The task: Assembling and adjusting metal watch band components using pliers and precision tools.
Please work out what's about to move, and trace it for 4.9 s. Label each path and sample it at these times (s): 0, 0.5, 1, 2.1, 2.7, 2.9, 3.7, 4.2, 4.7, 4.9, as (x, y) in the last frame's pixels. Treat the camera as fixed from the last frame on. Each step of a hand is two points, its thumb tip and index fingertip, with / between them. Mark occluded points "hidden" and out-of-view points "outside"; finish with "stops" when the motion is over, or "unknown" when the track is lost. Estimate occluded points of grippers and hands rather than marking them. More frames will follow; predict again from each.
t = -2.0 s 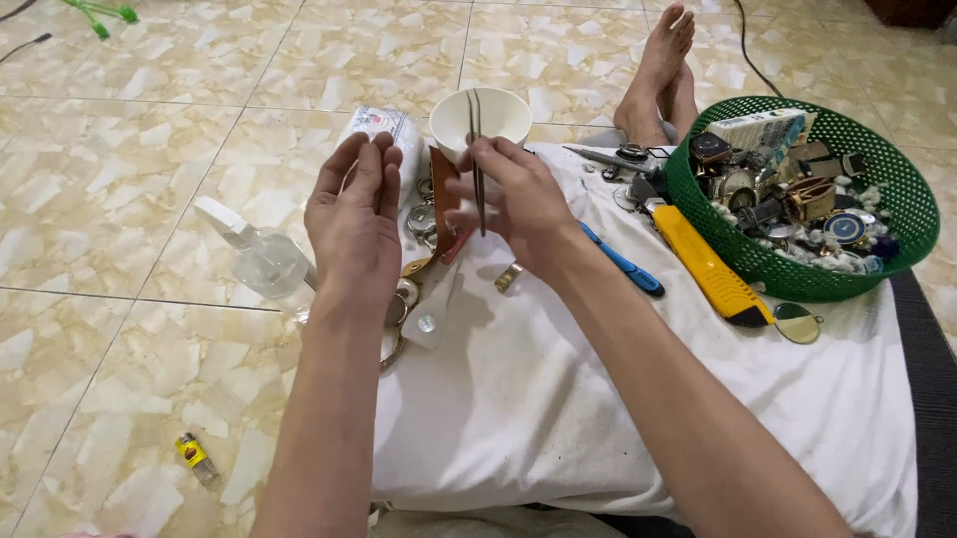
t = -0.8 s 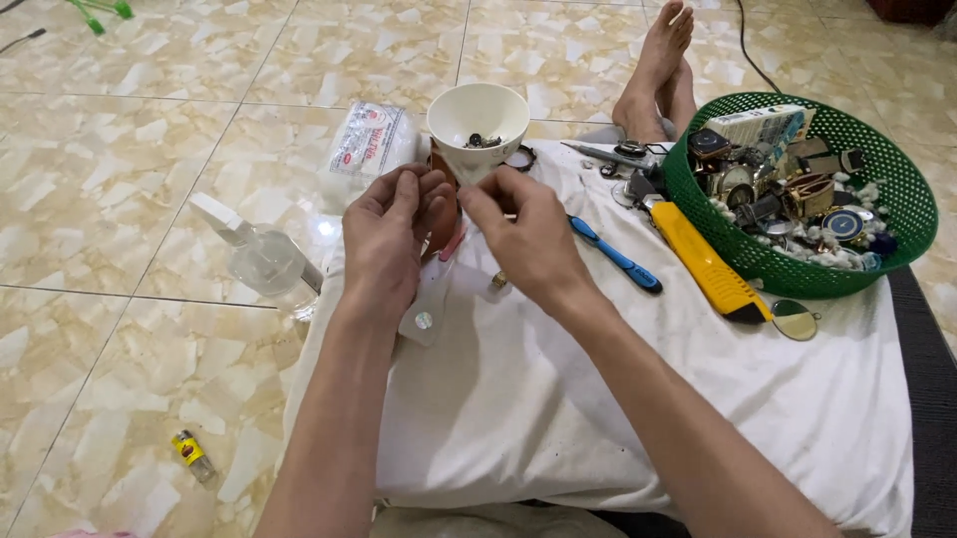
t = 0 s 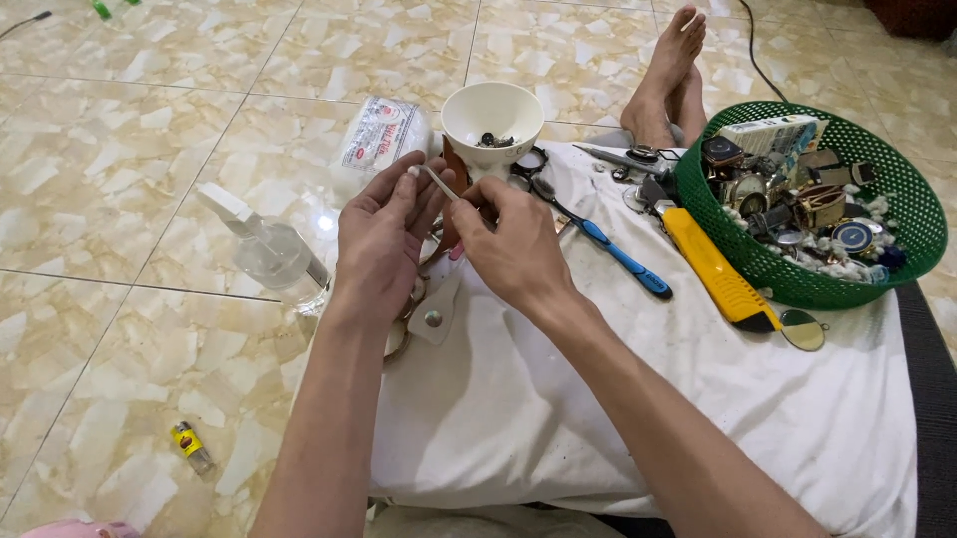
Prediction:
metal tweezers: (452, 196) (437, 201) (430, 203) (289, 237) (289, 234) (287, 235) (291, 230) (581, 217) (615, 236) (624, 237)
small cotton wad: (413, 170) (403, 176) (395, 178) (270, 226) (270, 221) (269, 220) (268, 216) (553, 193) (591, 218) (590, 216)
left hand: (403, 176)/(413, 153) (394, 180)/(405, 156) (388, 182)/(401, 163) (294, 229)/(231, 208) (292, 230)/(243, 213) (293, 230)/(243, 213) (299, 236)/(235, 216) (394, 172)/(381, 146) (559, 258)/(543, 242) (563, 253)/(548, 231)
right hand: (458, 205)/(455, 219) (449, 212)/(441, 226) (445, 214)/(435, 226) (293, 259)/(301, 270) (298, 257)/(303, 268) (298, 256)/(300, 266) (305, 251)/(308, 258) (585, 231)/(586, 233) (625, 249)/(623, 247) (639, 240)/(632, 241)

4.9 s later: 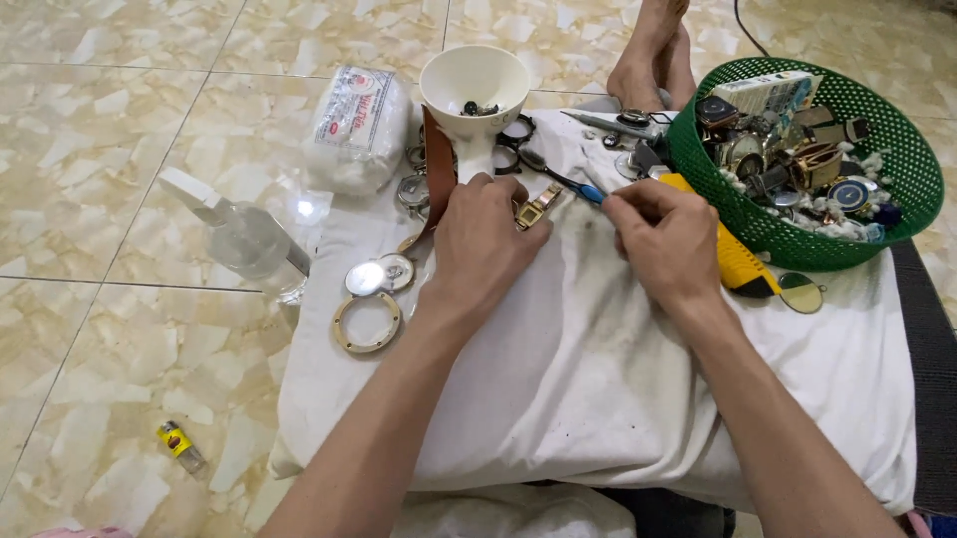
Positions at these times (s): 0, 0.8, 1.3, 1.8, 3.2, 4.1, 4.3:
metal tweezers: (600, 206) (584, 198) (574, 208) (581, 202) (572, 208) (563, 212) (563, 213)
small cotton wad: (563, 186) (558, 177) (552, 191) (557, 181) (548, 191) (543, 195) (537, 195)
gold metal-band wristwatch: (529, 214) (511, 210) stops
left hand: (538, 226)/(522, 204) (516, 222)/(505, 205) (517, 216)/(503, 200) (516, 213)/(512, 209) (509, 219)/(508, 214) (507, 218)/(511, 213) (509, 216)/(512, 206)
right hand: (615, 208)/(608, 209) (599, 208)/(593, 208) (585, 213)/(575, 211) (589, 206)/(583, 205) (579, 211)/(576, 212) stops

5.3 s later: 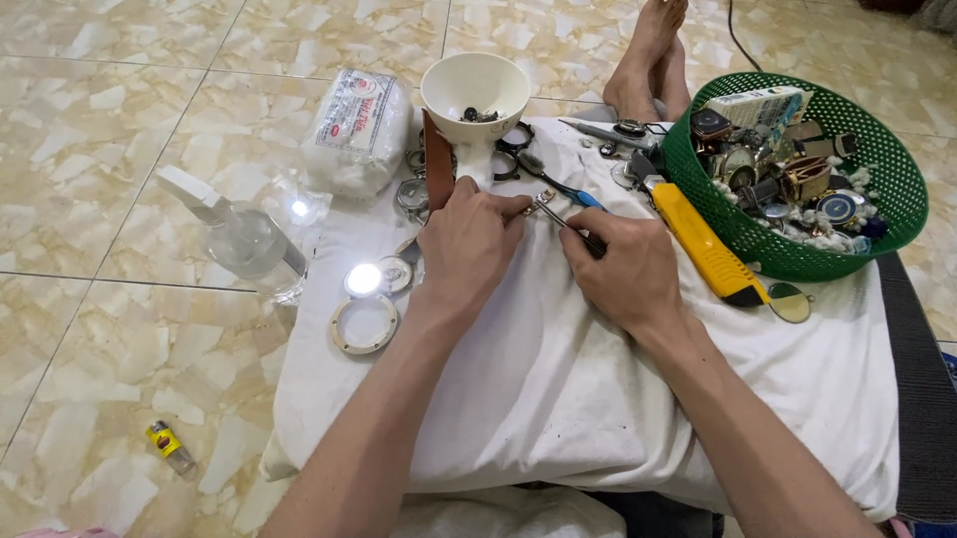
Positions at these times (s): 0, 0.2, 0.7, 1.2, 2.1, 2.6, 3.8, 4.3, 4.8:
gold metal-band wristwatch: (528, 208) (522, 210) (517, 212) (509, 215) (513, 214) stops
left hand: (509, 223)/(527, 204) (511, 222)/(526, 202) (510, 220)/(514, 210) (511, 227)/(504, 209) (508, 227)/(525, 210) (510, 220)/(512, 208) stops

